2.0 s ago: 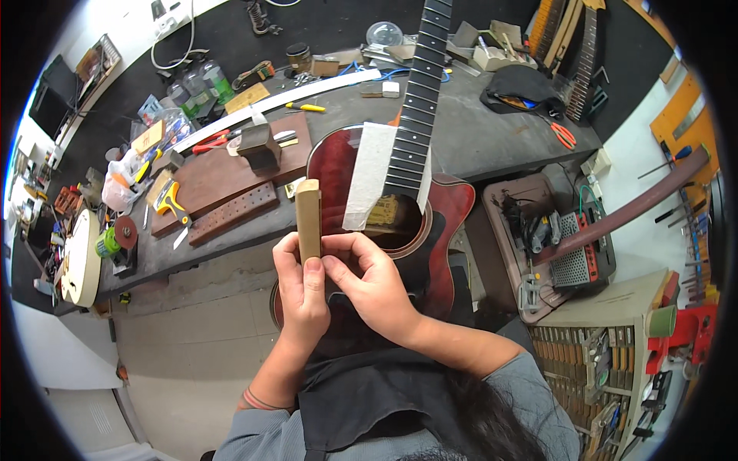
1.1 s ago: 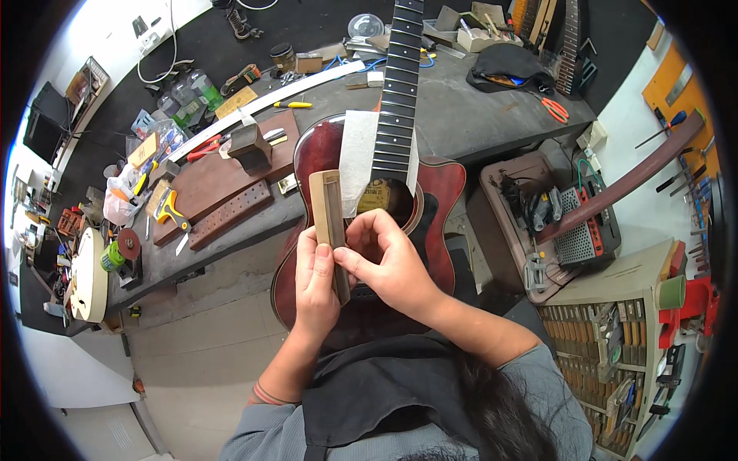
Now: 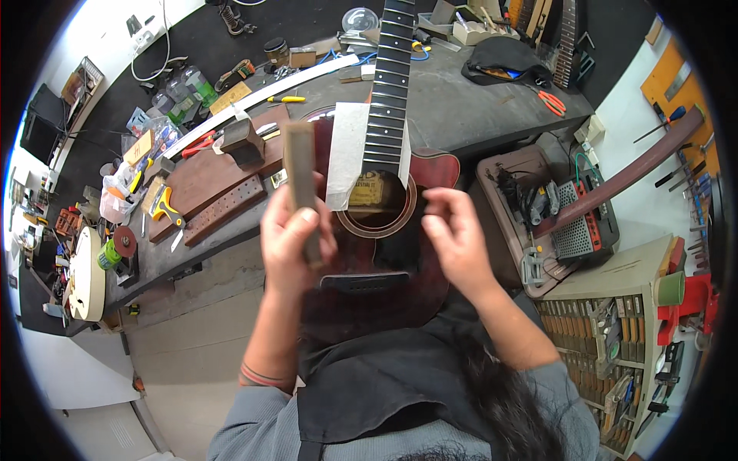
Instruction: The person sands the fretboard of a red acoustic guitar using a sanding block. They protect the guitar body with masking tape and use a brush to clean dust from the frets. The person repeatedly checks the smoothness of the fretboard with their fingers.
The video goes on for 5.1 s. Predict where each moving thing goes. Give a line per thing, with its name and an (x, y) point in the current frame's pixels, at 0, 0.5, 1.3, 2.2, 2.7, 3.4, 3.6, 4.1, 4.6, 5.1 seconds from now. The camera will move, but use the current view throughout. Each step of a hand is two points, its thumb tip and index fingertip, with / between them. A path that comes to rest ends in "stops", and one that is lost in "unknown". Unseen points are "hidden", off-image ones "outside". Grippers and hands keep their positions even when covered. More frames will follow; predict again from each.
red acoustic guitar: (378, 190) (379, 173) (393, 128) (352, 254) (347, 250) (322, 250) (315, 259) (293, 283) (282, 312) (279, 342)
wooden sanding block: (302, 190) (359, 56) (365, 60) (130, 245) (119, 341) (119, 374) (123, 407) (126, 424) (133, 458) outside
small shiny gold packet: (278, 180) (278, 180) (278, 180) (278, 180) (282, 181) (366, 91) (387, 82) stops
left hand: (315, 206)/(319, 176) (354, 51)/(367, 55) (354, 67)/(369, 66) (154, 315)/(167, 260) (190, 413)/(183, 334) (183, 428)/(179, 358) (189, 446)/(179, 377) outside/(171, 397) (179, 458)/(164, 396) outside/(157, 416)
right hand: (430, 223)/(431, 202) (443, 303)/(443, 304) (472, 281)/(469, 288) (394, 169)/(379, 151) (311, 201)/(297, 186) (373, 95)/(367, 92) (369, 105)/(358, 98) (376, 119)/(369, 105) (373, 138)/(369, 114) (302, 261)/(273, 249)

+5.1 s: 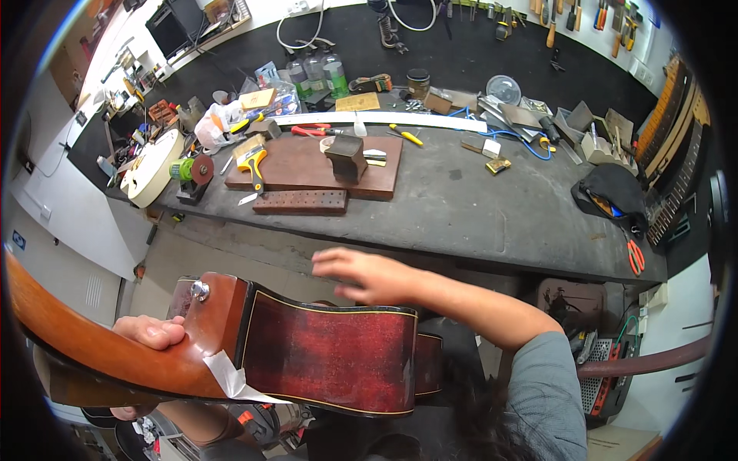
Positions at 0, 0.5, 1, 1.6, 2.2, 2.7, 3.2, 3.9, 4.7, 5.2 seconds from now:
red acoustic guitar: (277, 348) (265, 347) (252, 350) (207, 341) (195, 333) (200, 336) (194, 352) (181, 372) (177, 361) (179, 360)
wooden sanding block: (104, 390) (98, 380) (94, 376) (95, 357) (95, 354) (99, 368) (98, 380) (99, 409) (94, 395) (96, 394)
yellow-handled paintbrush: (251, 160) (251, 160) (251, 160) (251, 160) (254, 156) (241, 151) (362, 225) (233, 240) (217, 278) (228, 250)
wooden block with drilled holes: (300, 202) (300, 202) (299, 202) (490, 201) (515, 176) stops
left hand: (135, 375)/(142, 334) (132, 357)/(131, 316) (119, 389)/(130, 322) (107, 372)/(122, 317) (106, 367)/(114, 318) (112, 374)/(117, 328) (112, 377)/(116, 337) (117, 418)/(108, 372) (110, 405)/(105, 359) (110, 403)/(105, 358)
right hand: (341, 285)/(323, 261) (341, 258)/(332, 248) (306, 212)/(315, 192) (500, 222)/(515, 201) (279, 178)/(264, 175) (267, 169)/(253, 159) (364, 242)/(359, 233) (256, 254)/(247, 241) (234, 297)/(224, 292) (251, 263)/(240, 257)

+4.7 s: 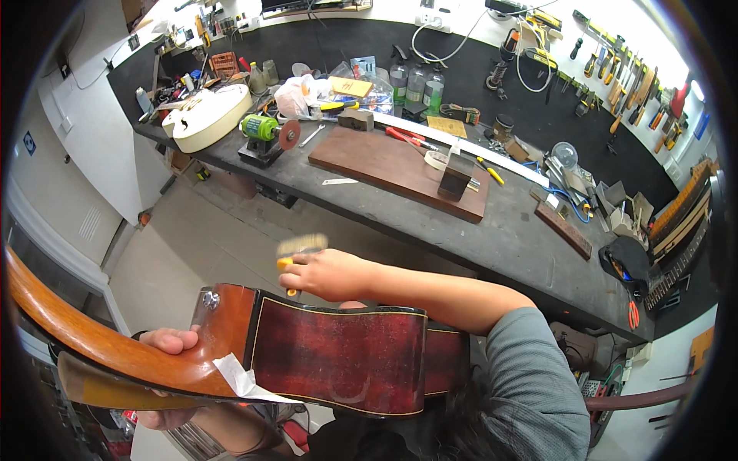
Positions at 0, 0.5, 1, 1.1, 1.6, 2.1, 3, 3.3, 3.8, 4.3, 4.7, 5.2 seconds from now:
red acoustic guitar: (288, 352) (282, 348) (286, 349) (289, 347) (276, 351) (273, 341) (259, 347) (262, 346) (289, 323) (322, 301) (406, 310) (518, 296)
wooden sanding block: (125, 392) (125, 388) (124, 389) (124, 382) (119, 389) (125, 372) (125, 376) (122, 374) (123, 347) (155, 328) (209, 316) (494, 190)
yellow-handled paintbrush: (295, 256) (327, 230) (359, 196) (363, 204) (352, 192) (340, 206) (306, 226) (288, 243) (340, 220) (518, 265) (562, 307) (598, 240)
left hand: (151, 407)/(156, 339) (146, 401)/(151, 334) (149, 406)/(156, 338) (150, 402)/(157, 332) (147, 402)/(150, 336) (143, 387)/(148, 319) (138, 395)/(142, 325) (130, 380)/(130, 319) (121, 367)/(134, 324) (149, 298)/(164, 263) (204, 349)/(228, 287) (492, 235)/(484, 194)
right hand: (305, 279)/(294, 272) (344, 249)/(334, 240) (351, 230)/(341, 220) (355, 231)/(345, 221) (362, 195)/(357, 182) (332, 228)/(325, 219) (305, 253)/(295, 243) (313, 249)/(302, 239) (319, 262)/(309, 256) (519, 292)/(516, 283) (563, 333)/(564, 319) (590, 261)/(588, 248)

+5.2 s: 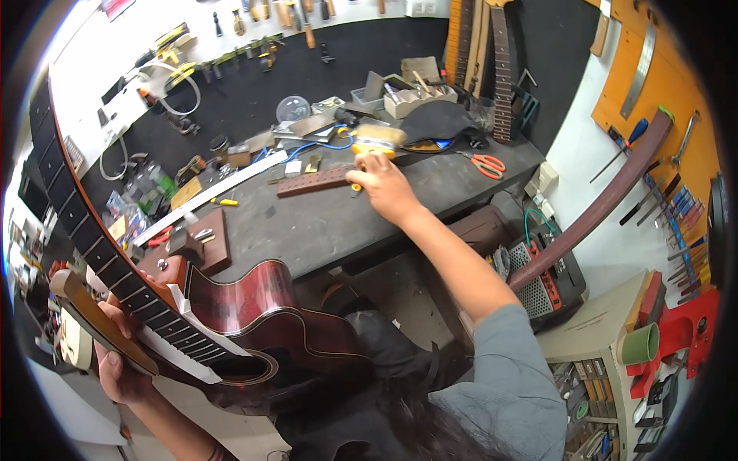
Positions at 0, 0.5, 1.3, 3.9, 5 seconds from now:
red acoustic guitar: (231, 334) (260, 290) (273, 273) hidden (280, 264)
wooden sanding block: (104, 323) (145, 243) (172, 208) hidden (229, 221)
small thin metal bit: hidden (429, 178) (433, 175) (596, 379) hidden
left hand: (109, 359)/(117, 317) (141, 270)/(159, 248) (167, 232)/(184, 217) unknown
right hand: (366, 183)/(351, 176) (437, 181)/(431, 176) (440, 183)/(440, 177) (598, 392)/(605, 378) (260, 158)/(261, 160)

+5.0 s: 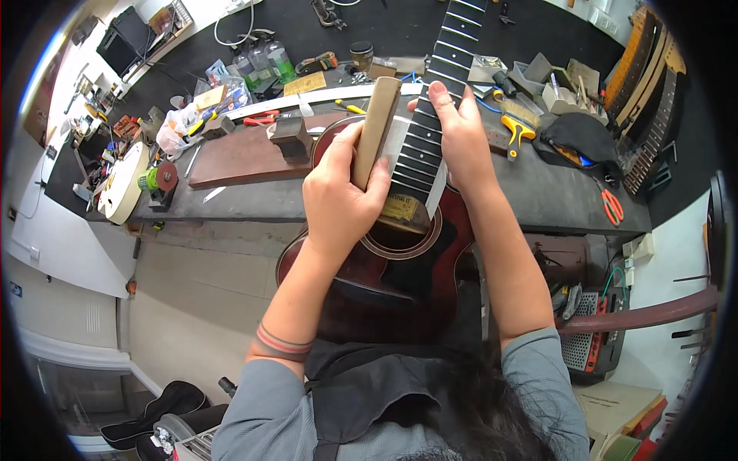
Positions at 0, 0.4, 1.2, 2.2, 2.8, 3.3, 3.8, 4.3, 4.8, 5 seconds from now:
wooden sanding block: (375, 133) (388, 135) (383, 151) (388, 137) (407, 97) (402, 107) (403, 111) (385, 155) (378, 163) (408, 109)
left hand: (382, 160)/(363, 123) (390, 163)/(375, 122) (390, 183)/(374, 130) (392, 170)/(377, 112) (413, 122)/(397, 68) (405, 144)/(389, 84) (408, 139)/(393, 79) (391, 183)/(376, 125) (389, 184)/(375, 128) (409, 134)/(397, 75)
right hand: (435, 82)/(429, 85) (434, 89)/(432, 87) (431, 104)/(470, 72) (436, 106)/(478, 71) (434, 108)/(474, 75) (434, 108)/(476, 73) (432, 106)/(471, 75) (431, 103)/(470, 73) (428, 107)/(469, 77) (435, 103)/(476, 72)

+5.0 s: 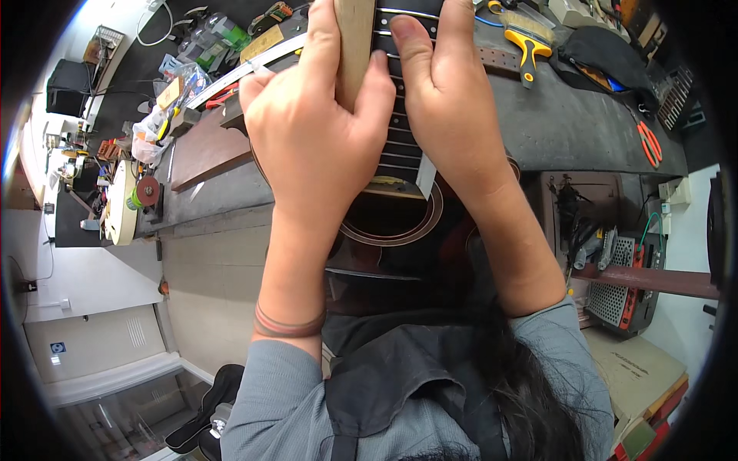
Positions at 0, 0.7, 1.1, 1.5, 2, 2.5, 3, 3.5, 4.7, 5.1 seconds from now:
wooden sanding block: (354, 44) (333, 133) (333, 138) (332, 139) (261, 95) (343, 133) (347, 105) outside (326, 120) (345, 112)
left hand: (369, 78)/(321, 3) (357, 153)/(312, 91) (356, 165)/(312, 96) (359, 158)/(314, 87) (294, 93)/(247, 57) (362, 154)/(313, 86) (363, 144)/(318, 76) outside (353, 152)/(300, 100) (364, 145)/(311, 79)
right hand: (395, 26)/outside (387, 37)/outside (383, 35)/outside (386, 34)/outside (404, 12)/outside outside stops

